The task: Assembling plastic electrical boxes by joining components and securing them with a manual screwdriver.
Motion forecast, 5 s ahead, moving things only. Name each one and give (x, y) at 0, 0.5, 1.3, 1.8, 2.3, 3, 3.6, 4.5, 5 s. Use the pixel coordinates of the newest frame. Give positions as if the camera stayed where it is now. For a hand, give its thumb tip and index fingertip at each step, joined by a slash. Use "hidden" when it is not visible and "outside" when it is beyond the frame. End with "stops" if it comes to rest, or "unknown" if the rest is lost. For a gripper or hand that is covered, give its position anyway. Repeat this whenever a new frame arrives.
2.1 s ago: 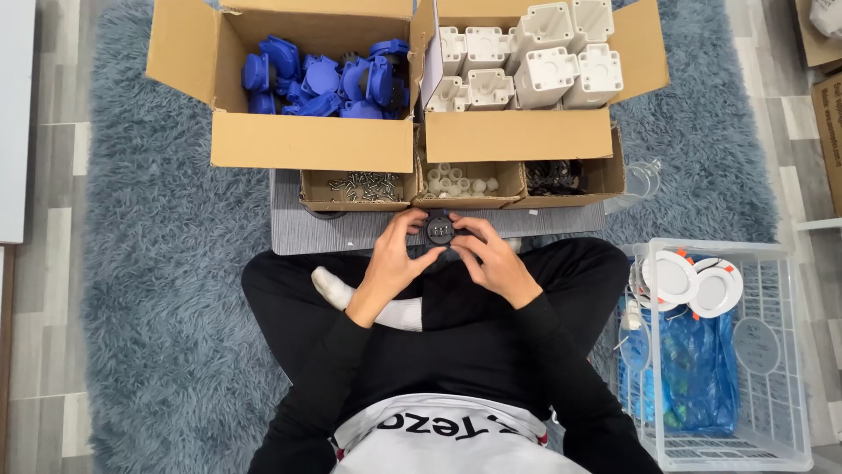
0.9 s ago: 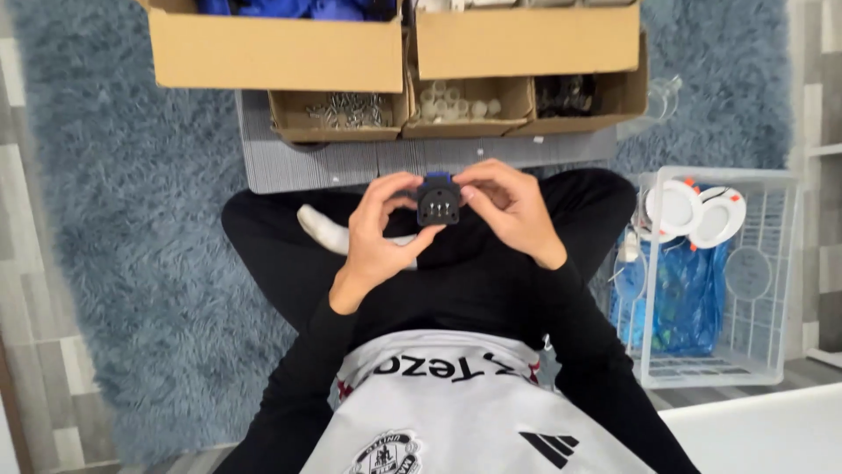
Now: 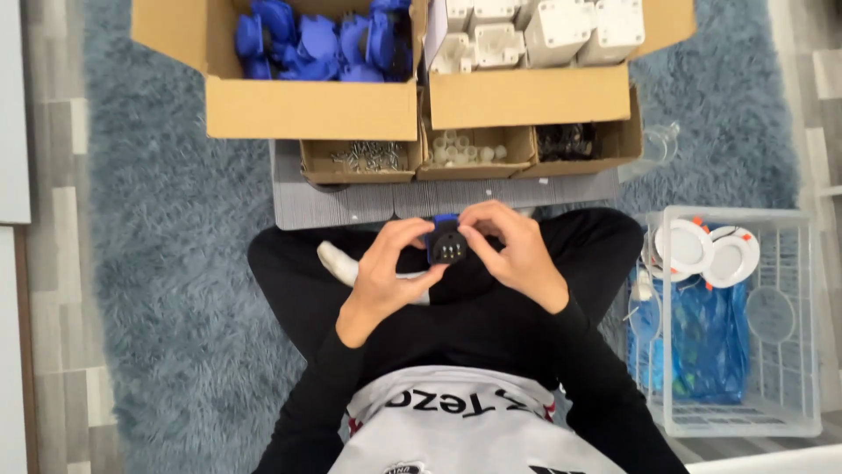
blue and black lidded socket: (447, 242) (445, 242) (445, 245) (442, 244) (440, 249) (425, 249) (410, 253) stops
white plastic box housing: outside outside outside outside outside outside outside (536, 196) (449, 262)
left hand: (446, 255)/(431, 222) (442, 256)/(428, 223) (442, 259)/(435, 230) (440, 259)/(426, 232) (425, 244)/(425, 236) (404, 253)/(413, 217) (401, 262)/(404, 225) (407, 268)/(406, 227) (428, 280)/(405, 235)
right hand: (466, 229)/(463, 226) (465, 228)/(462, 226) (464, 233)/(458, 229) (462, 233)/(455, 227) (458, 237)/(451, 230) (461, 201)/(456, 194) outside (576, 205)/(520, 141) (431, 286)/(444, 224)

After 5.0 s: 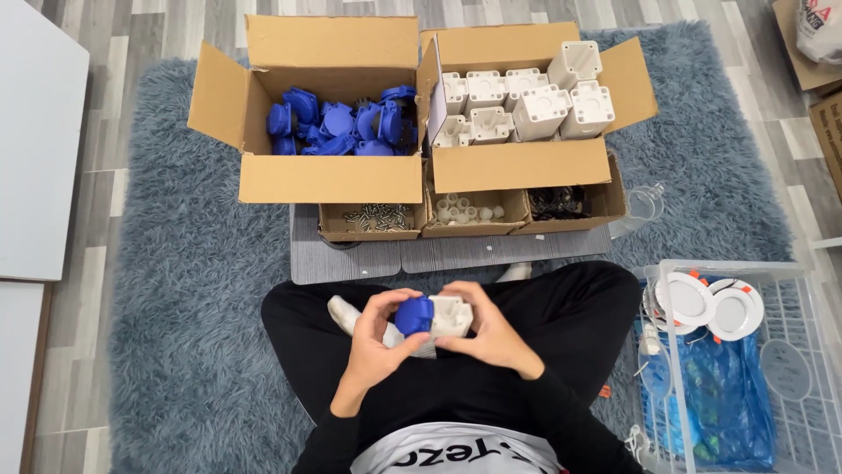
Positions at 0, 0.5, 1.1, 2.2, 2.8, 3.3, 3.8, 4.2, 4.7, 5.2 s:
blue and black lidded socket: (413, 316) (438, 326) (428, 333) (408, 331) (410, 336) (415, 336) (403, 331) (404, 329) (404, 329) (411, 332)
white plastic box housing: (450, 317) (457, 324) (434, 319) (421, 323) (423, 326) (428, 328) (418, 326) stops
small white plastic cable gland: hidden hidden hidden hidden hidden hidden (471, 260) (438, 322) stops
left hand: (433, 339)/(410, 297) (446, 352)/(440, 313) (431, 329)/(431, 294) (421, 335)/(417, 302) (424, 339)/(421, 307) (428, 341)/(426, 310) (413, 328)/(418, 305) (415, 327)/(417, 301) (416, 329)/(416, 301) (428, 335)/(422, 303)
right hand: (436, 346)/(446, 287) (440, 350)/(437, 304) (436, 348)/(425, 311) (463, 207)/(466, 213) (450, 194)/(469, 200) (448, 190)/(454, 192) (466, 268)/(475, 253) (442, 335)/(434, 318) (445, 333)/(438, 322) (449, 335)/(445, 327)

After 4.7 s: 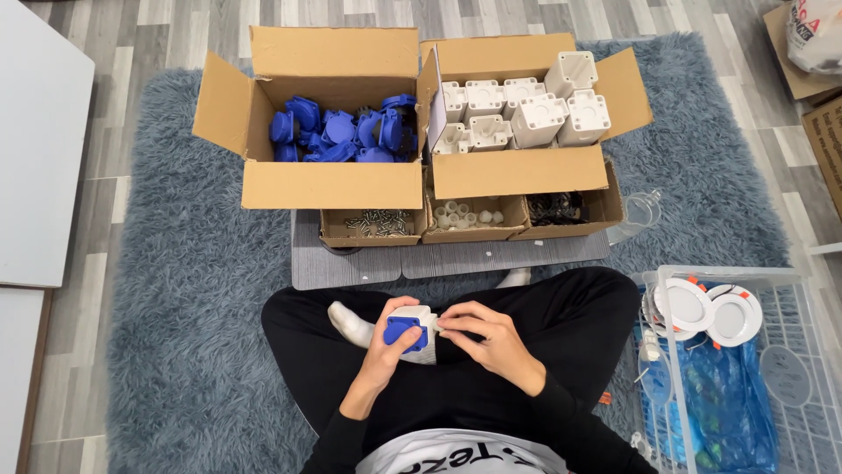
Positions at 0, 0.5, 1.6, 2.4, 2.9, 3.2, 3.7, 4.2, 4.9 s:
blue and black lidded socket: (405, 333) (412, 335) (452, 365) (451, 285) (455, 272) (461, 267) (456, 254) stops
white plastic box housing: (417, 327) (423, 325) (450, 343) (443, 292) (450, 282) (459, 278) (450, 263) stops
orange-handled screwdriver: (605, 398) (605, 398) (605, 398) hidden hidden hidden (697, 418) (649, 306) (440, 217)
left hand: (417, 333)/(417, 305) (429, 339)/(423, 307) (473, 371)/(453, 319) (465, 307)/(448, 268) (472, 294)/(446, 257) (473, 290)/(447, 254) (441, 312)/(427, 290) (400, 321)/(397, 311) (405, 312)/(403, 310)
right hand: (446, 337)/(439, 326) (450, 339)/(446, 330) (469, 336)/(459, 330) (618, 362)/(609, 367) (595, 405)/(601, 396) (610, 444)/(614, 425) (700, 431)/(700, 419) (672, 300)/(728, 267) (444, 233)/(462, 234)

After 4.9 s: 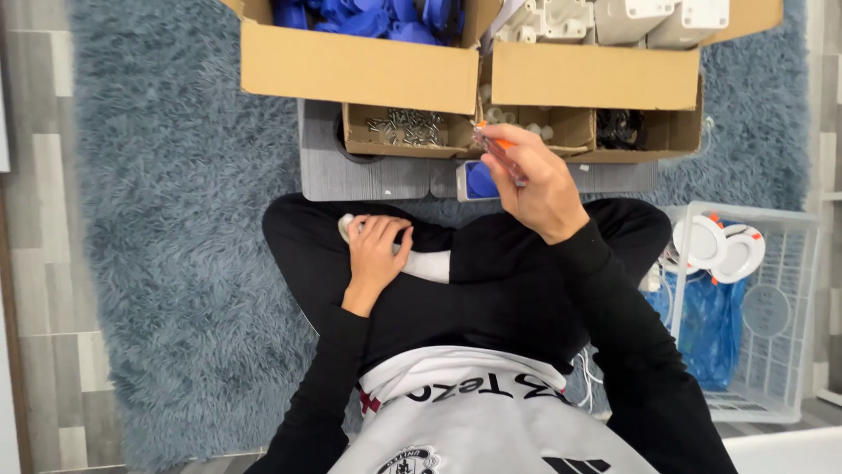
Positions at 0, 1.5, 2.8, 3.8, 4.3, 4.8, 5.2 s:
orange-handled screwdriver: (492, 140) (576, 262) (573, 255) (683, 156) (657, 112) (658, 137) (655, 130)
small metal screw: hidden (410, 228) (411, 235) (517, 200) (528, 162) (540, 175) hidden
left hand: (411, 226)/(410, 224) (402, 230)/(404, 217) (394, 229)/(398, 224) (483, 221)/(474, 184) (492, 195)/(478, 161) (498, 191)/(486, 157) (498, 191)/(486, 159)
right hand: (485, 154)/(508, 159) (598, 265)/(628, 256) (600, 251)/(624, 241) (678, 138)/(838, 65) (633, 93)/(763, 11) (604, 120)/(668, 15) (565, 110)/(621, 17)

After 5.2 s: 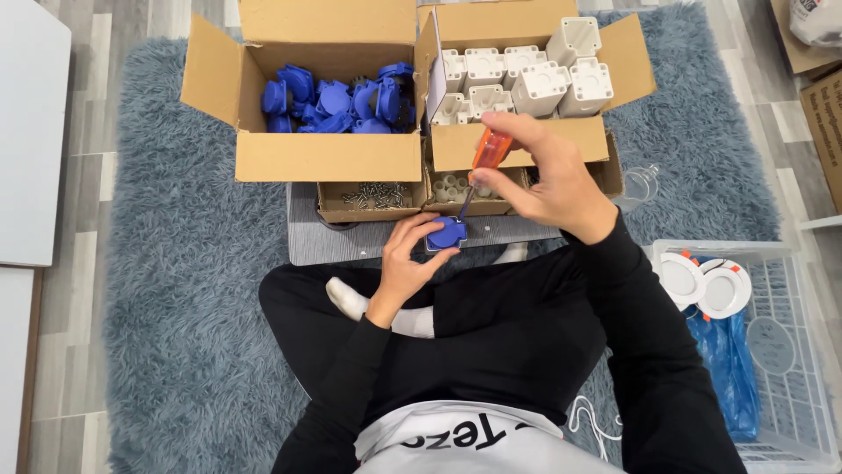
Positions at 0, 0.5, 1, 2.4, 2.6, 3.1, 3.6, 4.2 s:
orange-handled screwdriver: (483, 165) (490, 176) (483, 182) (474, 183) stops
right hand: (472, 173)/(482, 112) (501, 185)/(482, 114) (463, 183)/(475, 135) (499, 183)/(458, 129) (467, 188)/(452, 147) (471, 183)/(440, 123) (458, 182)/(448, 145) (488, 204)/(459, 135)

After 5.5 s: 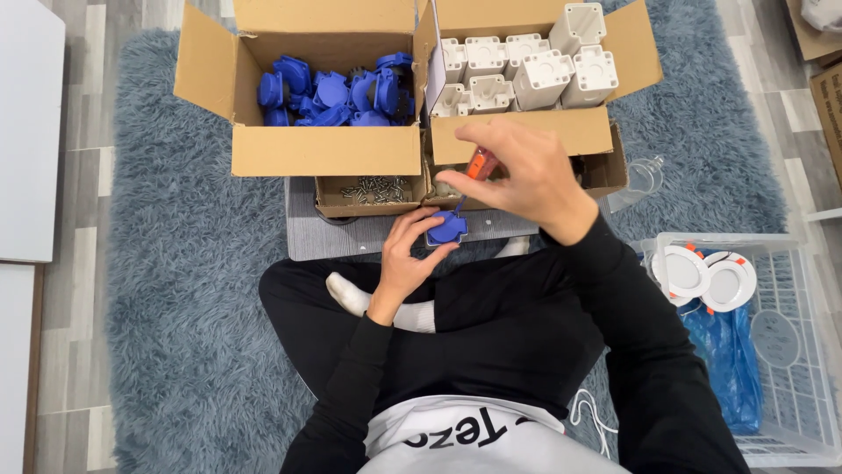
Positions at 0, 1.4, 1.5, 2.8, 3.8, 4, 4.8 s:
orange-handled screwdriver: (475, 172) (483, 179) (484, 173) (450, 180) (510, 207) (512, 205) (520, 228)
small metal screw: hidden hidden hidden hidden (391, 197) (392, 194) (396, 229)
left hand: (457, 243)/(443, 218) (457, 242)/(444, 217) (457, 242)/(444, 217) (448, 241)/(433, 219) (378, 197)/(383, 185) (379, 182)/(381, 171) (402, 224)/(401, 217)
right hand: (443, 173)/(454, 128) (484, 185)/(469, 131) (481, 176)/(481, 120) (443, 186)/(466, 166) (550, 208)/(570, 196) (552, 207)/(572, 196) (565, 228)/(587, 211)

